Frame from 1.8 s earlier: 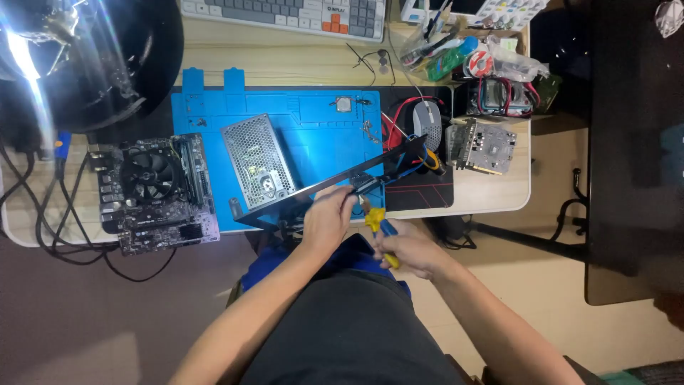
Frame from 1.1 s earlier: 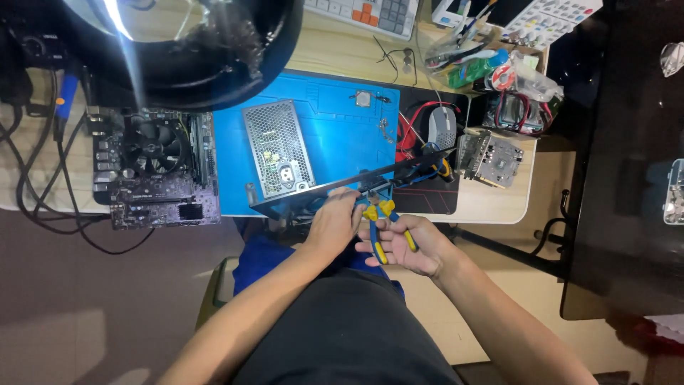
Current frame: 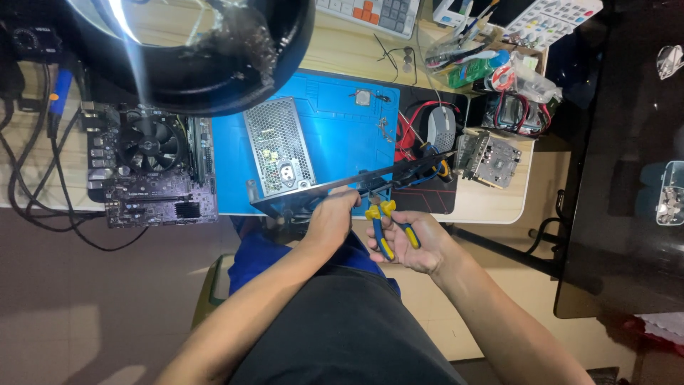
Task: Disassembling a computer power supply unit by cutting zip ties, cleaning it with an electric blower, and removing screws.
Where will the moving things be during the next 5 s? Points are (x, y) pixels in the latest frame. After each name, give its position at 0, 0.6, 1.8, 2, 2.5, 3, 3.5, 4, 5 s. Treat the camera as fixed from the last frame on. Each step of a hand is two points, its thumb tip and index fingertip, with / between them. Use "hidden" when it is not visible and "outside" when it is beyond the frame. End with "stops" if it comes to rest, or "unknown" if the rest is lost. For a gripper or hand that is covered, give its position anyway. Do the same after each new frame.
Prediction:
yellow and blue cutting pliers: (385, 218) (385, 220) (394, 253) (394, 238) (398, 208) (392, 206) (392, 204) stops
left hand: (352, 212)/(357, 205) (356, 206)/(360, 196) (357, 197)/(362, 189) (357, 201)/(362, 193) (356, 201)/(357, 204) (361, 195)/(353, 206) (361, 201)/(361, 201) (358, 200)/(358, 200) (350, 196)/(356, 202)
right hand: (389, 213)/(381, 222) (387, 216)/(380, 225) (385, 268)/(400, 253) (401, 261)/(406, 253) (408, 224)/(411, 222) (401, 220)/(401, 222) (407, 227)/(402, 212) (410, 219)/(411, 221) (417, 218)/(413, 211)

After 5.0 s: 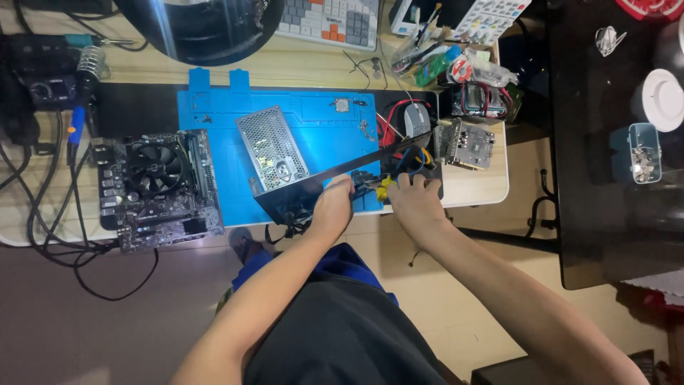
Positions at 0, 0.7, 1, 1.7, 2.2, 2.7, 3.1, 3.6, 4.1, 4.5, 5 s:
yellow and blue cutting pliers: (386, 189) (381, 190) (380, 190) (391, 193) (393, 192) (393, 189) (389, 188) (385, 191) (398, 208) (415, 192) (411, 182)
left hand: (343, 193)/(349, 196) (347, 193)/(348, 196) (349, 192)/(350, 196) (353, 194)/(354, 194) (367, 173)/(370, 177) (367, 170)/(368, 174) (368, 167)/(365, 173) (366, 169)/(363, 174) (351, 150)/(355, 159) (350, 146)/(353, 156) (375, 192)/(377, 198)
right hand: (408, 202)/(404, 196) (402, 197)/(397, 195) (401, 186)/(400, 178) (404, 205)/(400, 200) (408, 208)/(408, 193) (417, 202)/(409, 190) (414, 196)/(411, 190) (408, 195)/(403, 195) (407, 227)/(404, 215) (397, 202)/(406, 203) (395, 194)/(398, 191)

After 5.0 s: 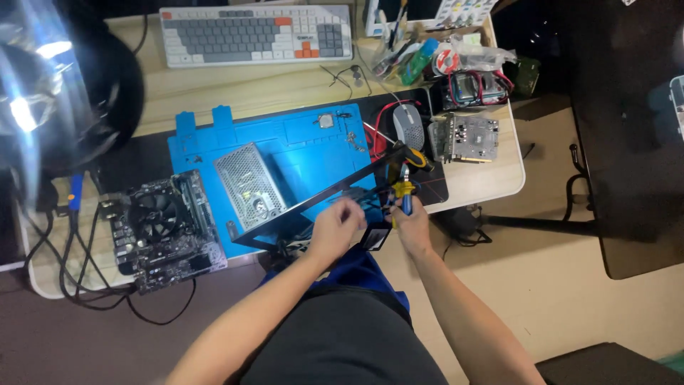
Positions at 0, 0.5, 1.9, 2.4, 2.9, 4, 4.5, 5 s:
black SSD with blue cable: (374, 237) (376, 240) (351, 247) (359, 262) (365, 241) (547, 140) (468, 190) (447, 160)
left hand: (360, 212)/(364, 217) (379, 247)/(366, 238) (361, 227)/(357, 238) (365, 281)/(367, 245) (364, 250)/(361, 257) (375, 224)/(382, 215) (382, 209)/(382, 226) (338, 256)/(354, 248)
right hand: (391, 205)/(395, 202) (396, 207)/(398, 205) (406, 235)/(404, 223) (383, 265)/(376, 250) (391, 247)/(393, 257) (513, 161)/(497, 178) (443, 203)/(442, 207) (467, 172)/(460, 182)

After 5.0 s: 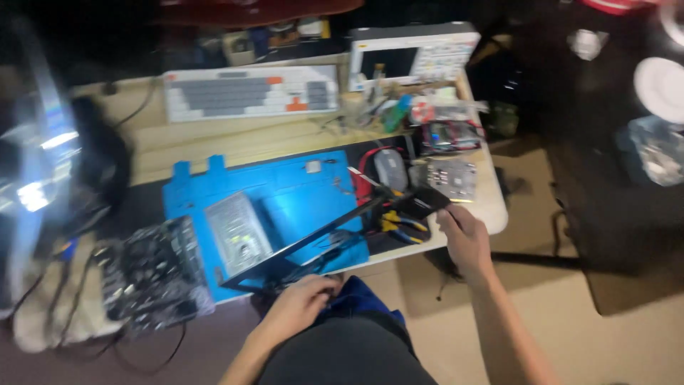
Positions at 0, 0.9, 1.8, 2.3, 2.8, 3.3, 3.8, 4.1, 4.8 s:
black metal case frame: (305, 242) (305, 242) (305, 242) (305, 242) (307, 242) (323, 323) (290, 287) (284, 242) (239, 229)
black SSD with blue cable: (423, 202) (337, 143) (289, 137) stops
grey power supply unit with cables: (244, 233) (244, 233) (244, 233) (244, 233) (237, 227) (218, 242) (252, 238) (269, 235) (239, 248)
left hand: (323, 297)/(338, 288) (313, 304)/(322, 293) (277, 332)/(283, 321) (193, 289)/(199, 286) (271, 237)/(221, 194) (197, 238)/(160, 222) (216, 245)/(201, 233) (239, 246)/(221, 226) (291, 254)/(269, 227)
right hand: (443, 213)/(438, 222) (360, 137)/(363, 146) (335, 125)/(327, 118) (332, 279)/(332, 274) (314, 243)/(335, 252) (319, 253)/(325, 244) (323, 249)/(332, 223) (310, 242)/(323, 226) (291, 216)/(290, 212)

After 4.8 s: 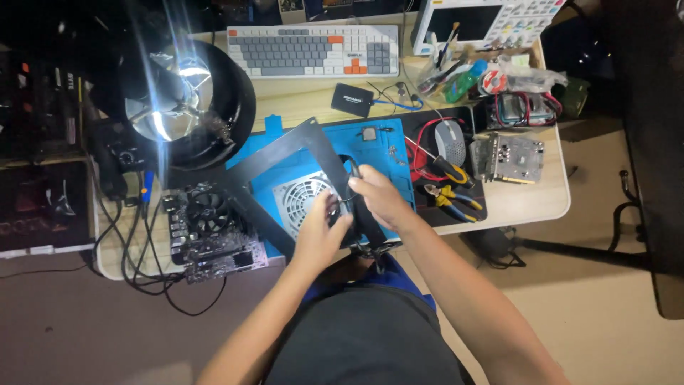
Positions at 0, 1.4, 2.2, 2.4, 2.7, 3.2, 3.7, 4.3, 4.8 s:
yellow and blue cutting pliers: (451, 199) (376, 238) (377, 233) (377, 231) (418, 220) (423, 199) (434, 208) stops
black metal case frame: (305, 187) (289, 190) (304, 205) (298, 202) (287, 202) (292, 197) (285, 203) (294, 219) (297, 208)
left hand: (352, 216)/(329, 189) (351, 210)/(348, 193) (354, 212)/(352, 198) (352, 212)/(350, 198) (348, 207)/(343, 194) (345, 206)/(337, 196) (340, 197)/(329, 199) (327, 213)/(322, 216) (273, 271)/(289, 287)
right hand: (350, 180)/(348, 176) (389, 265)/(374, 252) (375, 255)/(373, 240) (371, 248)/(374, 244) (405, 237)/(417, 228) (411, 215)/(418, 205) (366, 246)/(372, 235) (381, 256)/(377, 241) (380, 281)/(379, 277)

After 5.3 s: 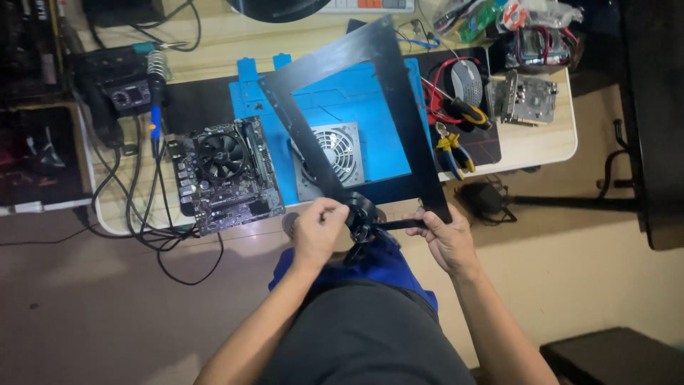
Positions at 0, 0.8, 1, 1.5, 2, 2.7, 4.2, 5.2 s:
black metal case frame: (358, 128) (377, 130) (380, 128) (393, 102) (405, 95) (610, 99) (377, 184) (369, 169)
left hand: (344, 206)/(342, 208) (403, 202)/(392, 208) (412, 192)/(399, 204) (366, 201)/(369, 193) (384, 189)/(381, 193) (374, 138)/(363, 160) (339, 209)/(345, 218) (302, 190)/(320, 210)
right hand: (424, 214)/(425, 205) (444, 198)/(442, 197) (451, 189)/(448, 190) (466, 177)/(469, 174) (470, 172)/(467, 166) (613, 228)/(609, 218) (519, 171)/(488, 168) (462, 164)/(470, 171)

